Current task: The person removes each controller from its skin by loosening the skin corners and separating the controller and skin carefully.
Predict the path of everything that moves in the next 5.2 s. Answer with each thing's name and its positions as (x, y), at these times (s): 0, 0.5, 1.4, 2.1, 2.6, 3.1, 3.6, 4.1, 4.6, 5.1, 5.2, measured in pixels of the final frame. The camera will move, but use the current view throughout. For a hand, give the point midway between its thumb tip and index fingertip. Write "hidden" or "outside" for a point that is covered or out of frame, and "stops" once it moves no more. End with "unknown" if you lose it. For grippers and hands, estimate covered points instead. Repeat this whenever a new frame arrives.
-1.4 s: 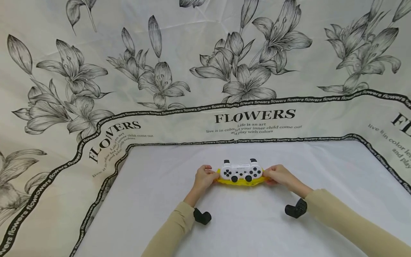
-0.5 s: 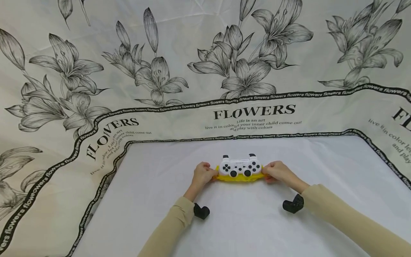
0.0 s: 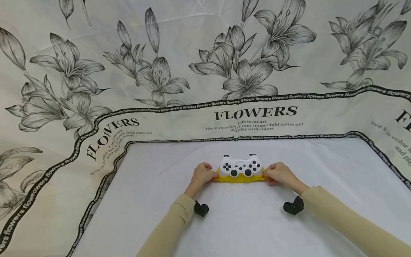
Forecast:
white game controller: (240, 167) (240, 167) (240, 166) (239, 162) (239, 166) (237, 167) (236, 164) stops
yellow silicone controller skin: (240, 179) (240, 179) (240, 178) (240, 176) (240, 178) (237, 180) (237, 174) (235, 172) stops
right hand: (271, 176) (271, 175) (269, 172) (269, 172) (268, 175) (265, 177) (263, 173) stops

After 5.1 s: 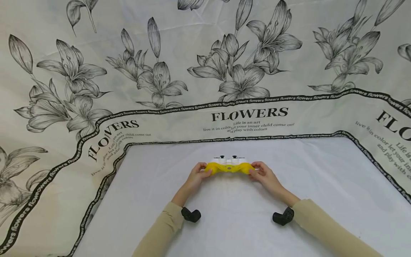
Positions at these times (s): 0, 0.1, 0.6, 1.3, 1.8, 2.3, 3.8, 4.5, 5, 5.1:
white game controller: (229, 161) (229, 162) (229, 164) (228, 162) (227, 164) (228, 165) (227, 168) stops
yellow silicone controller skin: (229, 168) (229, 169) (229, 172) (229, 169) (228, 172) (229, 173) (228, 179) (228, 178) (226, 181) (226, 181)
left hand: (217, 168) (217, 169) (218, 172) (216, 167) (217, 171) (217, 174) (216, 178) (216, 178) (214, 181) (214, 182)
right hand: (256, 168) (256, 169) (256, 170) (253, 170) (253, 174) (254, 174) (253, 178) (253, 178) (250, 180) (250, 181)

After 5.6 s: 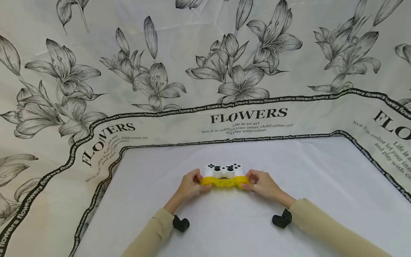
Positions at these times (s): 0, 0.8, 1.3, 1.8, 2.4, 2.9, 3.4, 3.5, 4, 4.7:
left hand: (212, 183) (215, 182) (213, 182) (212, 184) (211, 181) (212, 180) (208, 180) (207, 179) (211, 176) (220, 178)
right hand: (250, 183) (252, 181) (250, 183) (250, 183) (248, 185) (244, 186) (239, 189) (239, 188) (238, 182) (249, 174)

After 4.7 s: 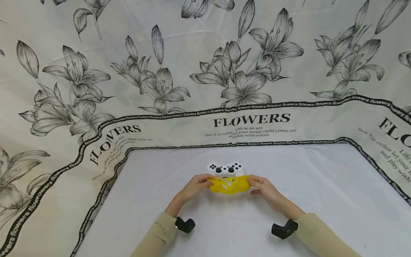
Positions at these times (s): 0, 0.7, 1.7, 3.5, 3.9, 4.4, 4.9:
yellow silicone controller skin: (229, 185) (239, 187) (242, 185) (242, 196) (239, 198) (236, 188) (238, 191)
left hand: (221, 181) (231, 184) (230, 183) (231, 191) (234, 190) (231, 179) (241, 189)
right hand: (250, 178) (258, 179) (263, 182) (264, 188) (260, 187) stops

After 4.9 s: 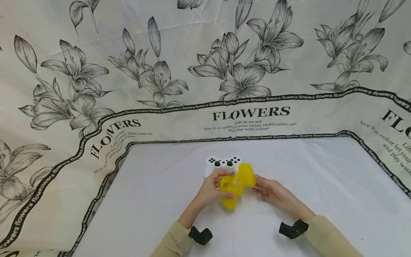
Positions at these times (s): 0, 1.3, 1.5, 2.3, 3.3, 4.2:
yellow silicone controller skin: (236, 185) (238, 185) (238, 184) (248, 186) (257, 183) (269, 168)
left hand: (239, 183) (229, 184) (227, 181) (236, 182) (246, 178) (257, 163)
right hand: (258, 177) (264, 186) (264, 185) (266, 179) (278, 180) (294, 164)

